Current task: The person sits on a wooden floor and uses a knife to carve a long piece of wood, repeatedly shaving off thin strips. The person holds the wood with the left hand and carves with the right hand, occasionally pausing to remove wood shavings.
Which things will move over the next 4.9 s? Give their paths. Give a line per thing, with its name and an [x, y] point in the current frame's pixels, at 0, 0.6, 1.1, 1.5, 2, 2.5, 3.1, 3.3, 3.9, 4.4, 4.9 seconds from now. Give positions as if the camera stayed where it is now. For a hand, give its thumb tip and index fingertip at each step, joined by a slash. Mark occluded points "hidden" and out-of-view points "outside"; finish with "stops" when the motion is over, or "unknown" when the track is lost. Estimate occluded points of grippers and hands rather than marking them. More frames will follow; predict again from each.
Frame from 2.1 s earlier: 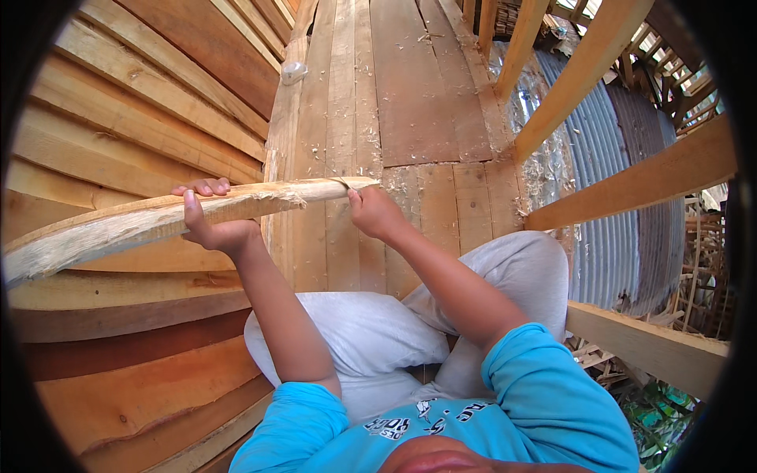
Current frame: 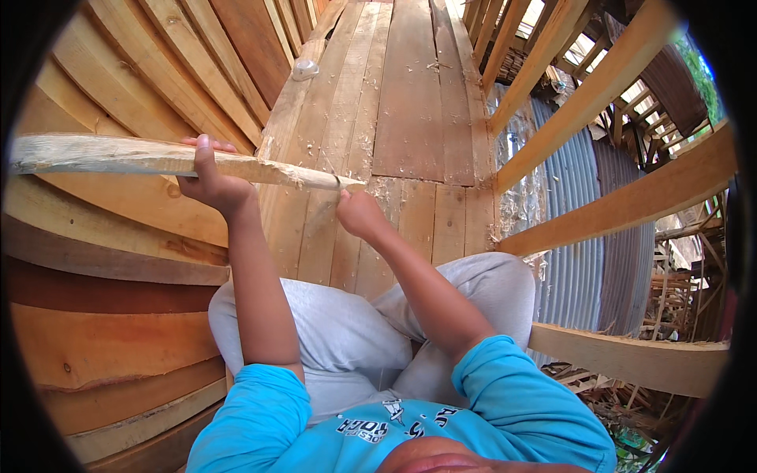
long carved piece of wood: [189, 160] [188, 166] [188, 160] [193, 151] [191, 164] [202, 159] [205, 161] [211, 157] [212, 155] [195, 164] [192, 161]
carving knife: [338, 182] [322, 180] [351, 177] [349, 166] [328, 171] [318, 170] [319, 175] [346, 172] [355, 174] [320, 173] [345, 173]
left hand: [202, 139]/[200, 143] [200, 137]/[193, 146] [199, 138]/[188, 142] [249, 121]/[223, 119] [208, 125]/[214, 137] [223, 121]/[228, 134] [232, 129]/[236, 136] [233, 131]/[220, 133] [222, 132]/[217, 133] [219, 146]/[207, 135] [222, 159]/[201, 129]
right hand: [339, 192]/[345, 209] [333, 188]/[338, 206] [350, 186]/[354, 206] [349, 178]/[351, 200] [335, 183]/[338, 203] [334, 179]/[334, 201] [338, 180]/[342, 201] [350, 182]/[352, 203] [353, 184]/[357, 204] [339, 181]/[352, 205] [351, 183]/[362, 205]

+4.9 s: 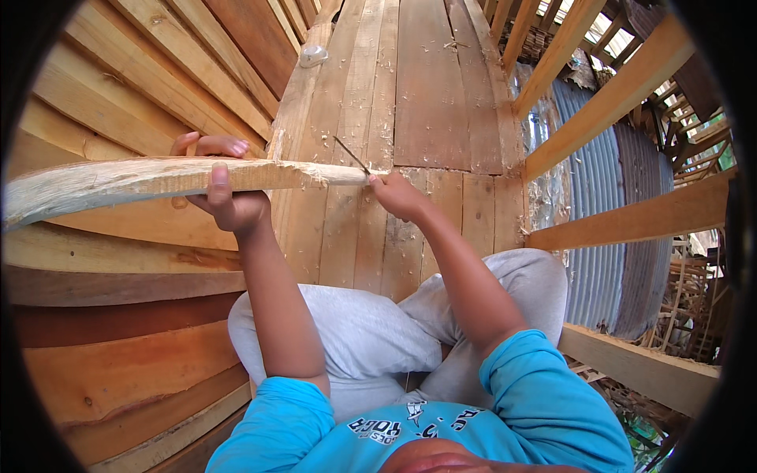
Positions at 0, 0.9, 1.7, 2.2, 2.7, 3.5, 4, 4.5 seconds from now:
long carved piece of wood: [189, 176] [197, 176] [190, 163] [182, 161] [183, 162] [189, 173] [195, 176] [213, 165]
carving knife: [363, 167] [351, 176] [374, 168] [361, 168] [388, 186] [358, 163] [333, 164] [387, 168]
left hand: [222, 171]/[195, 138] [213, 161]/[207, 148] [216, 138]/[214, 147] [156, 164]/[169, 130] [159, 164]/[178, 130] [174, 165]/[195, 142] [179, 163]/[203, 147] [196, 155]/[217, 136]
right hand: [370, 177]/[382, 199] [363, 185]/[371, 205] [375, 178]/[380, 196] [373, 176]/[378, 196] [384, 185]/[394, 200] [357, 177]/[359, 194] [348, 172]/[352, 190] [372, 173]/[375, 189]

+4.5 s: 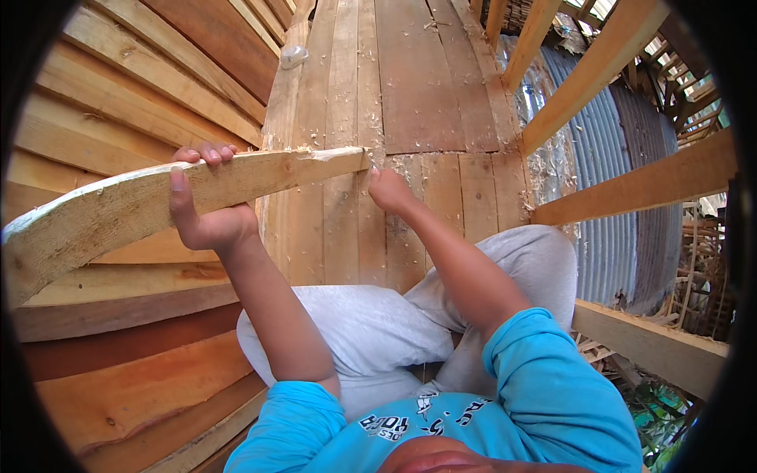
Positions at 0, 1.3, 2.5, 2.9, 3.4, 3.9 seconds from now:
long carved piece of wood: [189, 188] [175, 205] [162, 197] [163, 195] [177, 192] [173, 194]
carving knife: [369, 161] [429, 133] [440, 145] stops
left hand: [171, 181]/[190, 160] [161, 195]/[179, 174] [167, 182]/[183, 162] stops
right hand: [361, 167]/[367, 182] [445, 156]/[448, 145] [392, 179]/[390, 176] [396, 200]/[395, 198] [605, 135]/[604, 114] [406, 156]/[405, 151]

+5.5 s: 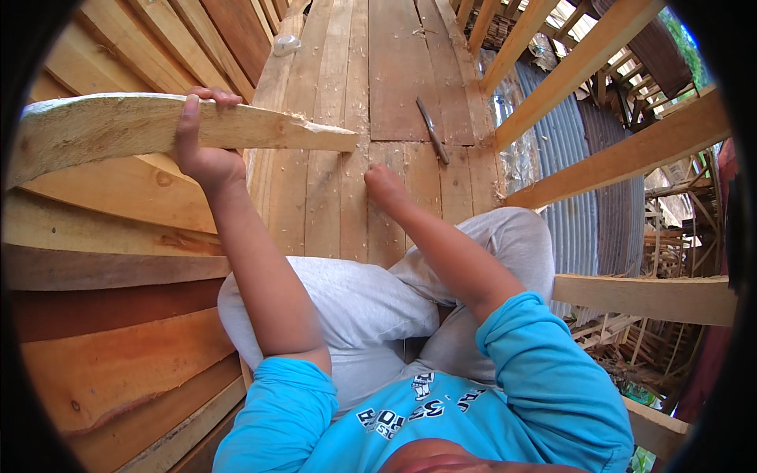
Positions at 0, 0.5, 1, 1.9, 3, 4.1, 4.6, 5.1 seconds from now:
long carved piece of wood: [181, 123] [179, 117] [178, 111] [179, 119] [213, 122] [204, 116] [198, 117] [197, 120]
right hand: [377, 183]/[374, 182] [411, 170]/[404, 167] [401, 190]/[396, 184] [402, 174]/[398, 175] [407, 158]/[402, 156] [395, 165]/[397, 164] [376, 175]/[374, 175] [364, 161]/[360, 157]

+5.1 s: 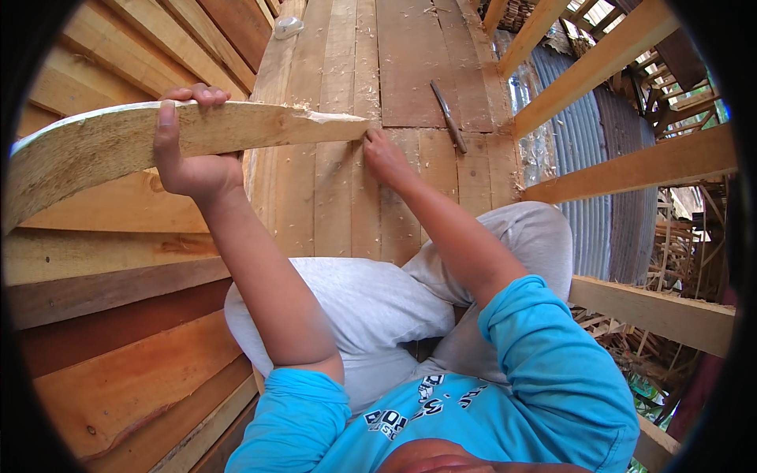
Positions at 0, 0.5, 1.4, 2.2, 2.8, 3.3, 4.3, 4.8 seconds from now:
long carved piece of wood: [177, 129] [178, 129] [174, 127] [182, 127] [192, 123] [209, 120] [184, 133] [188, 130]
carving knife: [448, 117] [448, 117] [448, 117] [448, 117] [448, 117] [448, 117] [445, 111] [418, 118]
right hand: [372, 150]/[368, 146] [373, 158]/[373, 160] [363, 169]/[355, 158] [377, 167]/[372, 161] [545, 77]/[540, 67] [513, 148]/[517, 148] [443, 140]/[451, 130] [437, 136]/[430, 127]

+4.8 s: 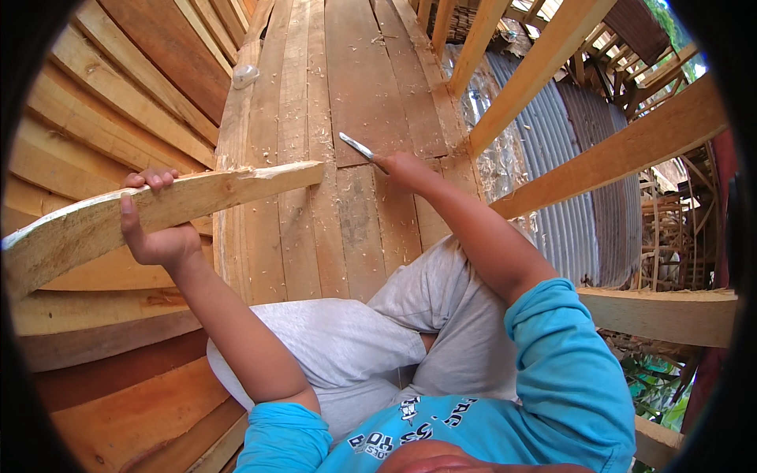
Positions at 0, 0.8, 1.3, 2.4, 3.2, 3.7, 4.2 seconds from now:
long carved piece of wood: [149, 207] [142, 208] [141, 213] [142, 211] [127, 210] [133, 211] [142, 211]
carving knife: [368, 154] [460, 125] hidden [410, 128] [450, 154] [448, 157] [446, 150]
left hand: [124, 205]/[138, 183] [128, 200]/[142, 179] [128, 204]/[142, 182] [126, 199]/[142, 178] [134, 188]/[147, 174] [130, 195]/[146, 175] [127, 199]/[142, 178]
right hand: [391, 168]/[383, 159] [449, 141]/[453, 127] [448, 133]/[449, 125] [428, 164]/[428, 159] [469, 158]/[470, 153] [465, 158]/[464, 152] [465, 145]/[466, 139]

